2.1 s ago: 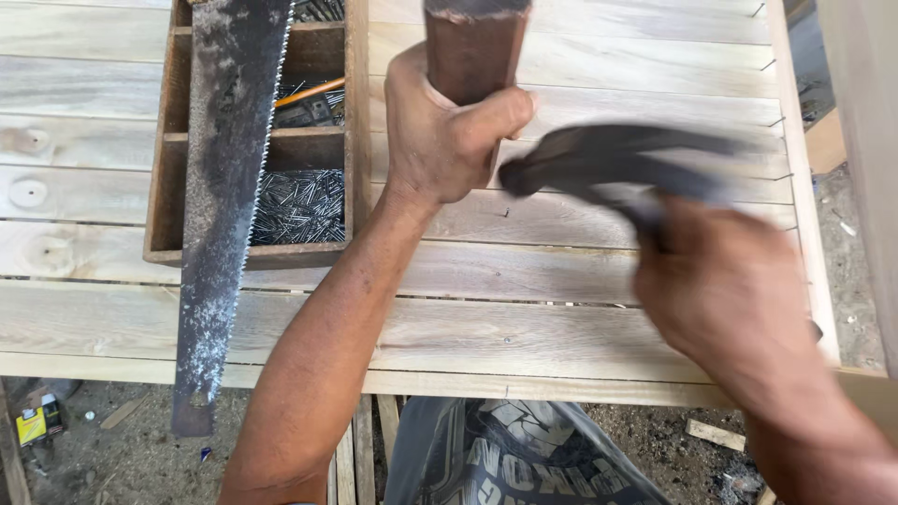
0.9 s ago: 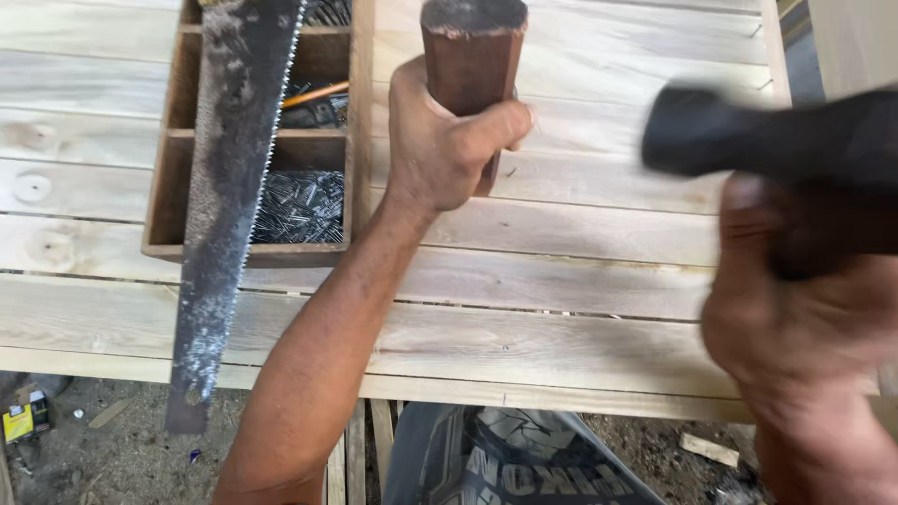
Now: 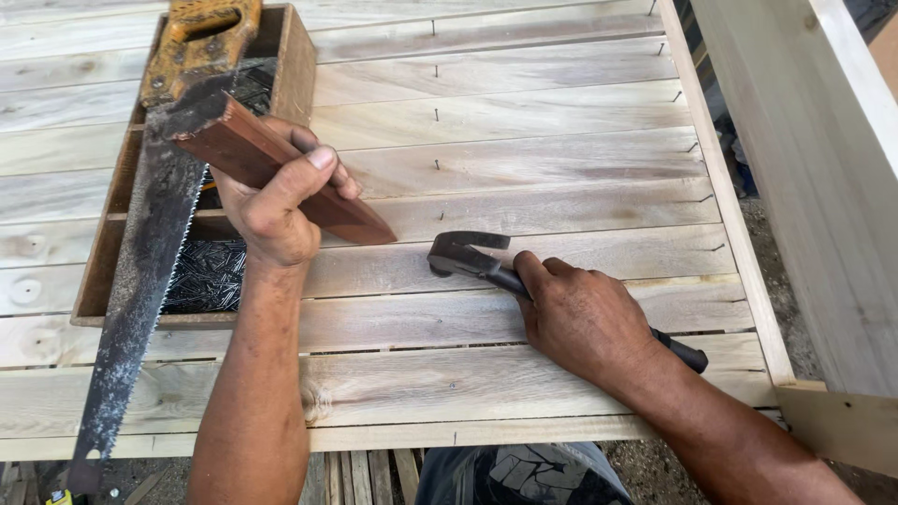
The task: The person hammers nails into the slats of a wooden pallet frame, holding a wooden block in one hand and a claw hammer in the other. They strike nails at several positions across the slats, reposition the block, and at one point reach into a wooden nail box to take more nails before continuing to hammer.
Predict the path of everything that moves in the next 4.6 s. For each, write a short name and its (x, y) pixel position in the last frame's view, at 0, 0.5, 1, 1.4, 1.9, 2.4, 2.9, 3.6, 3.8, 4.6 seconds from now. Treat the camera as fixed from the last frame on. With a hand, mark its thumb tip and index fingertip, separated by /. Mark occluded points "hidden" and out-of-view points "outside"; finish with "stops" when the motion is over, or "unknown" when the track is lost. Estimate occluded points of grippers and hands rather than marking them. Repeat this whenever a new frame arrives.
claw hammer: (498, 274) (508, 239) (519, 230) (525, 227) (540, 150) (515, 65) (542, 92) (525, 74) (522, 3) outside
reddish-brown wooden block: (281, 168) (262, 158) (176, 197) (215, 165) (323, 22) outside outside outside outside outside
wooden nail box: (203, 182) (176, 194) (157, 193) (160, 196) (185, 194) stops
hand saw: (157, 210) (132, 229) (51, 265) (73, 214) (160, 169) stops
left hand: (320, 158)/(316, 146) (293, 143)/(287, 132) (171, 160)/(174, 153) (268, 163)/(263, 143) outside/(366, 12) outside outside outside outside outside
right hand: (533, 302)/(535, 282) (525, 291)/(550, 287) (532, 282)/(561, 277) (533, 280)/(564, 277) (552, 204)/(582, 218) (500, 110)/(518, 126) (529, 130)/(549, 150) (512, 110)/(534, 125) (505, 47)/(523, 63) outside

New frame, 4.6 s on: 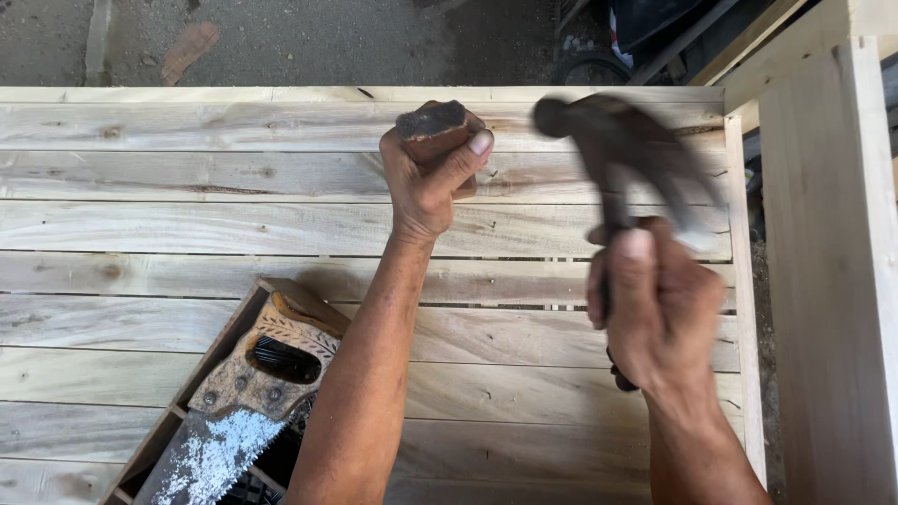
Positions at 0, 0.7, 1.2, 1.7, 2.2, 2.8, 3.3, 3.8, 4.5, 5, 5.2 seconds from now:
claw hammer: (617, 168) (514, 174) (540, 164) (537, 221) (545, 253) (518, 220) (522, 220) (526, 228) (570, 285) (536, 394) (546, 476)
reddish-brown wooden block: (436, 140) (440, 136) (453, 147) (451, 165) (443, 214) (437, 215) (443, 213) (434, 219) (468, 296) (443, 319) (448, 317)
left hand: (483, 139)/(482, 147) (484, 135)/(485, 140) (500, 151)/(489, 146) (500, 166)/(497, 168) (492, 219)/(485, 211) (484, 219)/(477, 209) (493, 217)/(485, 206) (470, 228)/(475, 210) (508, 316)/(499, 277) (498, 326)/(489, 288) (497, 318)/(487, 289)
right hand: (628, 251)/(591, 265) (543, 201)/(547, 230) (558, 208)/(556, 237) (555, 253)/(554, 279) (562, 289)/(556, 319) (556, 250)/(563, 285) (540, 251)/(553, 275) (542, 265)/(549, 287) (595, 332)/(583, 361) (581, 447)/(567, 437) (591, 496)/(596, 485)

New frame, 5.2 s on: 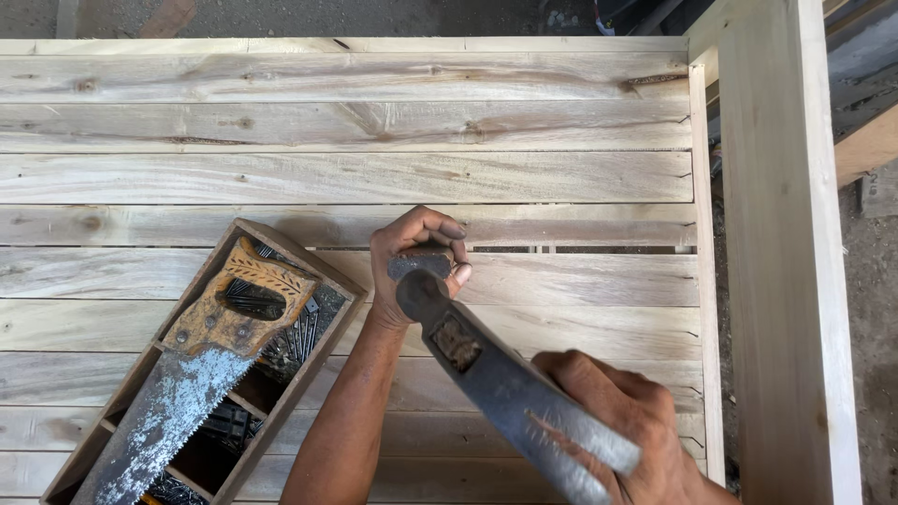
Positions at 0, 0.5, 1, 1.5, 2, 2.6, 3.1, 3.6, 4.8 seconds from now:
claw hammer: (505, 386) (586, 265) (569, 245) (492, 235) (525, 253) (540, 288) (600, 316) (619, 381) (544, 477)
reddish-brown wooden block: (422, 262) (426, 268) (426, 266) (419, 261) (407, 198) (412, 302) (427, 315) (442, 321) (430, 336)
left hand: (469, 262)/(459, 235) (467, 269)/(460, 237) (466, 267)/(459, 235) (460, 261)/(453, 234) (449, 217)/(448, 205) (459, 311)/(451, 286) (470, 318)/(458, 292) (480, 335)/(467, 298) (480, 335)/(465, 304)
right hand: (544, 400)/(550, 392) (574, 307)/(549, 303) (551, 269)/(536, 282) (531, 270)/(531, 293) (544, 284)/(544, 312) (566, 324)/(558, 356) (626, 377)/(590, 388) (629, 445)/(593, 396) (561, 461)/(555, 439)

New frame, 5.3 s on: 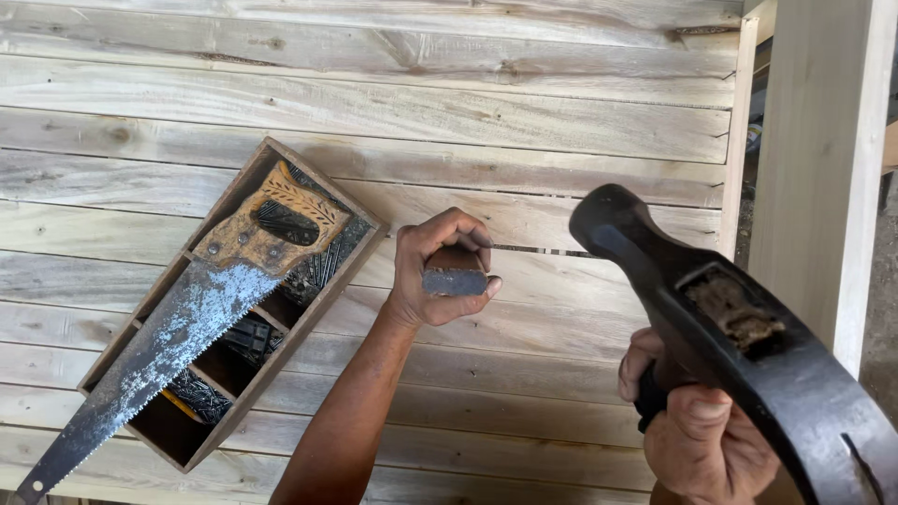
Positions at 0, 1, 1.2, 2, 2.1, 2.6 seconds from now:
claw hammer: (723, 330) (630, 283) (524, 227) (518, 233) (524, 236) (541, 239)
reddish-brown wooden block: (455, 275) (459, 275) (459, 276) (449, 275) (450, 275) (455, 238)
left hand: (492, 284)/(483, 249) (494, 284)/(485, 248) (495, 283)/(486, 246) (493, 290)/(484, 250) (493, 290)/(485, 250) (506, 266)/(496, 258)
right hand: (675, 397)/(633, 351) (577, 306)/(578, 276) (547, 263)/(551, 269) (534, 264)/(539, 272) (539, 267)/(544, 278) (533, 286)/(551, 300)

